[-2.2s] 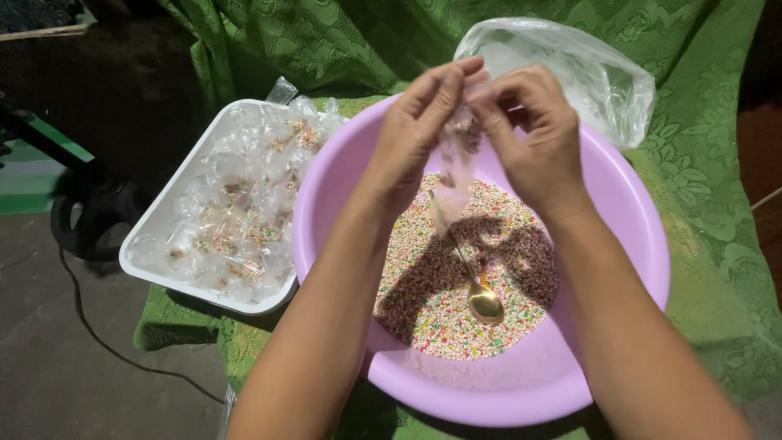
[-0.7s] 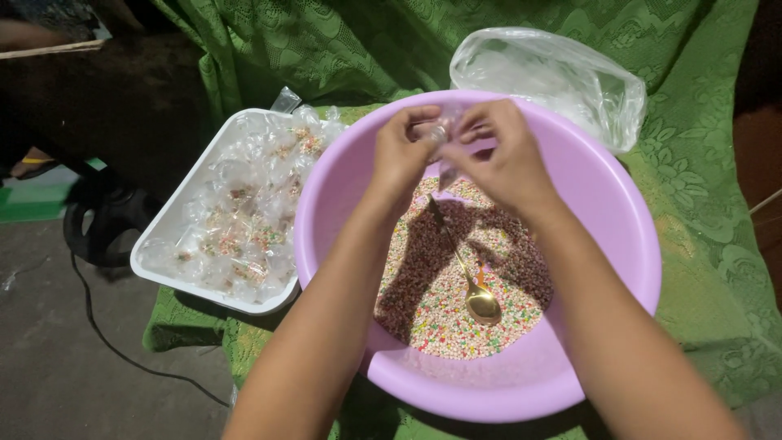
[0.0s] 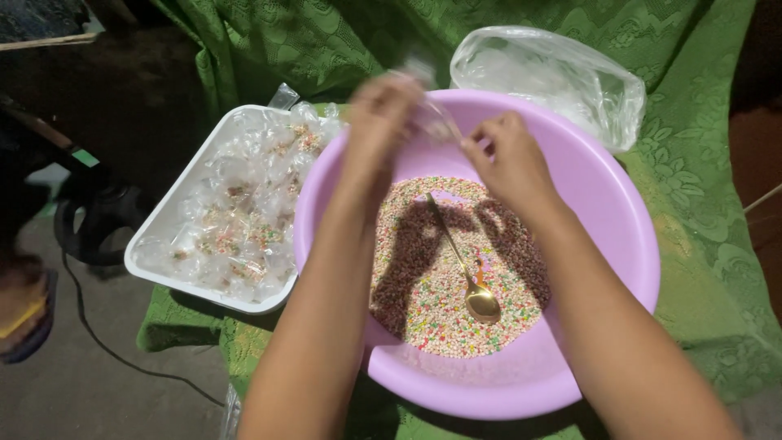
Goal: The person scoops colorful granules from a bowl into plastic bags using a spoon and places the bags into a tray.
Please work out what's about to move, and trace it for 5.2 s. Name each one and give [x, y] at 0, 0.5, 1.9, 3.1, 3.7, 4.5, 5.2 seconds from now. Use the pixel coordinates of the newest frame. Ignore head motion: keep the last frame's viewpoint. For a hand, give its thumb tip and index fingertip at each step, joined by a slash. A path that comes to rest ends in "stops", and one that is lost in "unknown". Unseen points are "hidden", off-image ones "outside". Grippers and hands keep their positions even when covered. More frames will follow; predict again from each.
gold long-handled spoon: [466, 269] [466, 269] [466, 269] [466, 269] [466, 269] [466, 269] [451, 232]
small clear plastic bag: hidden hidden [439, 197] [470, 224] [400, 158] [450, 197] [433, 177]
bunch of empty clear plastic bags: hidden hidden [552, 81] [482, 282] [497, 258] stops
left hand: [423, 75]/[421, 90] [326, 68]/[289, 66] [443, 84]/[439, 57] [493, 220]/[486, 191] [412, 147]/[407, 152] [494, 183]/[490, 159] [450, 145]/[448, 160]
right hand: [464, 145]/[470, 148] [489, 111]/[493, 108] [554, 110]/[563, 85] [480, 204]/[476, 186] [526, 174]/[528, 161] [501, 184]/[503, 160] [452, 225]/[454, 215]

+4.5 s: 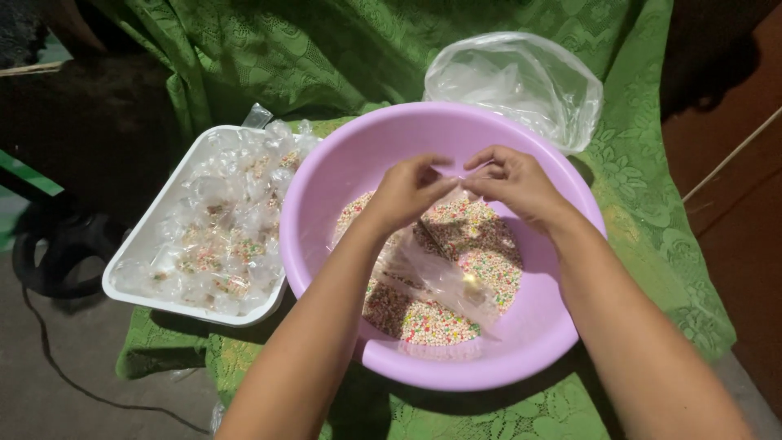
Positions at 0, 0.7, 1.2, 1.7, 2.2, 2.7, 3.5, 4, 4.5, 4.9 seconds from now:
gold long-handled spoon: [447, 257] [425, 235] [474, 154] [436, 183] [423, 205] [497, 134] [498, 128] [492, 130] [503, 117] [441, 241]
small clear plastic bag: [422, 202] [404, 184] [369, 166] [366, 160] [382, 182] [383, 192] [390, 194] [392, 195] [387, 190] [391, 186]
left hand: [460, 186]/[455, 164] [418, 153]/[417, 168] [373, 133]/[380, 141] [361, 114]/[371, 152] [385, 140]/[385, 181] [386, 155]/[382, 189] [398, 154]/[372, 190] [402, 152]/[387, 196] [373, 125]/[390, 167] [388, 124]/[403, 129]
right hand: [467, 187]/[467, 165] [427, 229]/[428, 220] [490, 114]/[474, 134] [432, 151]/[437, 173] [433, 170]/[425, 184] [536, 103]/[514, 116] [537, 99]/[520, 109] [523, 95]/[505, 110] [538, 83]/[515, 97] [434, 159]/[440, 169]

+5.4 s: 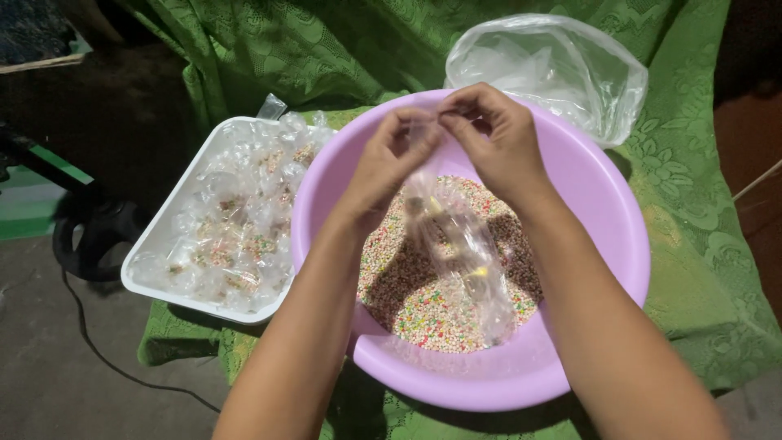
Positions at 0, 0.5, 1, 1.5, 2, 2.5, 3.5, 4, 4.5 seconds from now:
gold long-handled spoon: [455, 242] [455, 242] [455, 242] [455, 242] [455, 242] [450, 242] [476, 206] [491, 193] [490, 205]
small clear plastic bag: [419, 177] [463, 133] [426, 155] [412, 144] [398, 130] hidden hidden hidden hidden
small clear plastic bag: hidden hidden hidden hidden hidden hidden [412, 242] [391, 220] [391, 221]
bunch of empty clear plastic bags: [466, 259] [466, 259] [466, 259] [466, 259] [466, 259] [456, 265] [471, 256] [455, 242] [481, 278]
left hand: [440, 134]/[432, 118] [444, 163]/[440, 161] [414, 130]/[423, 132] [412, 149]/[413, 141] [401, 121]/[402, 129] [297, 108]/[229, 106] [423, 174]/[419, 168] [414, 149]/[414, 147] [418, 152]/[416, 161]
right hand: [439, 117]/[441, 107] [548, 71]/[552, 45] [445, 163]/[433, 162] [409, 171]/[421, 164] [458, 166]/[468, 163] [435, 213]/[441, 211] [441, 178]/[451, 181] [469, 139]/[464, 151] [450, 136]/[461, 131]

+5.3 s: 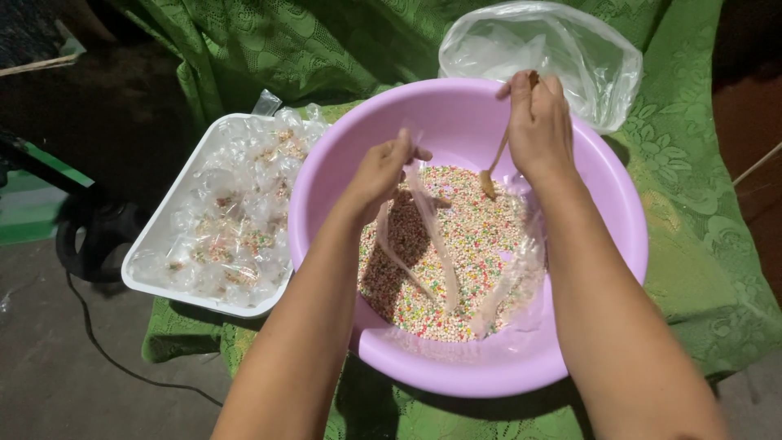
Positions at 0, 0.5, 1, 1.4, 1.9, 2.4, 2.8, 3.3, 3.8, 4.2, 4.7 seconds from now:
gold long-handled spoon: [506, 139] [513, 136] [427, 162] [466, 142] [503, 106] [504, 98] [499, 95] [506, 104] [476, 187] [483, 175] [503, 163]
small clear plastic bag: [386, 218] [381, 214] [381, 213] [376, 212] [383, 219] [391, 211] [394, 206] [400, 195] [409, 195] [421, 171] [433, 171]
long empty clear plastic bag: hidden hidden hidden hidden hidden [402, 205] [405, 206] [410, 208] [416, 226] [424, 238] [442, 289]
left hand: [407, 130]/[431, 158] [407, 140]/[411, 151] [383, 110]/[394, 151] [382, 117]/[390, 158] [383, 130]/[393, 164] [392, 133]/[399, 178] [398, 139]/[401, 180] [393, 130]/[420, 164] [398, 121]/[427, 141] [392, 114]/[443, 140] [434, 162]/[439, 171]
right hand: [522, 71]/[501, 98] [534, 78]/[520, 111] [445, 125]/[437, 144] [510, 106]/[482, 125] [563, 65]/[534, 78] [561, 51]/[529, 71] [545, 46]/[516, 71] [541, 47]/[518, 69] [425, 148]/[429, 137] [434, 109]/[444, 101] [462, 82]/[478, 101]

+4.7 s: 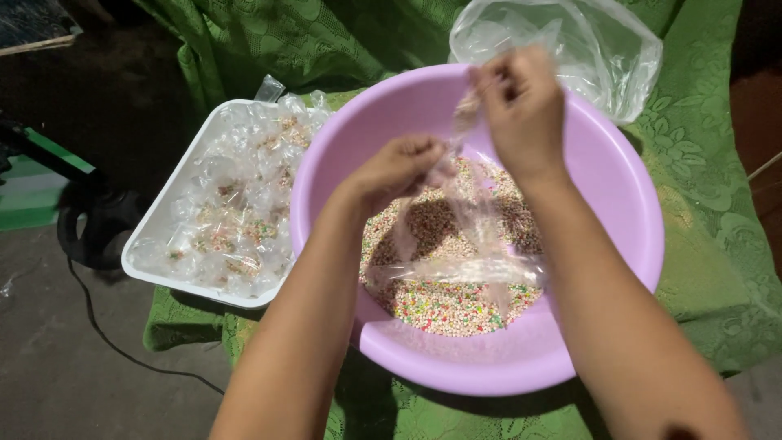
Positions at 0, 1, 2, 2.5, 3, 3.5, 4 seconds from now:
gold long-handled spoon: [518, 153] [530, 141] [472, 142] [541, 91] [528, 70] [519, 127] hidden
small clear plastic bag: [442, 161] [449, 153] [395, 172] [390, 184] [395, 184] [403, 166] [436, 156]
left hand: [443, 152]/[447, 161] [456, 161]/[459, 157] [391, 93]/[414, 145] [398, 116]/[404, 168] [402, 118]/[413, 163] [393, 88]/[408, 137] [440, 121]/[462, 155]
right hand: [476, 68]/[492, 88] [479, 69]/[492, 85] [526, 102]/[500, 126] [612, 51]/[579, 65] [595, 19]/[561, 39] [503, 80]/[483, 82] [484, 55]/[487, 60]

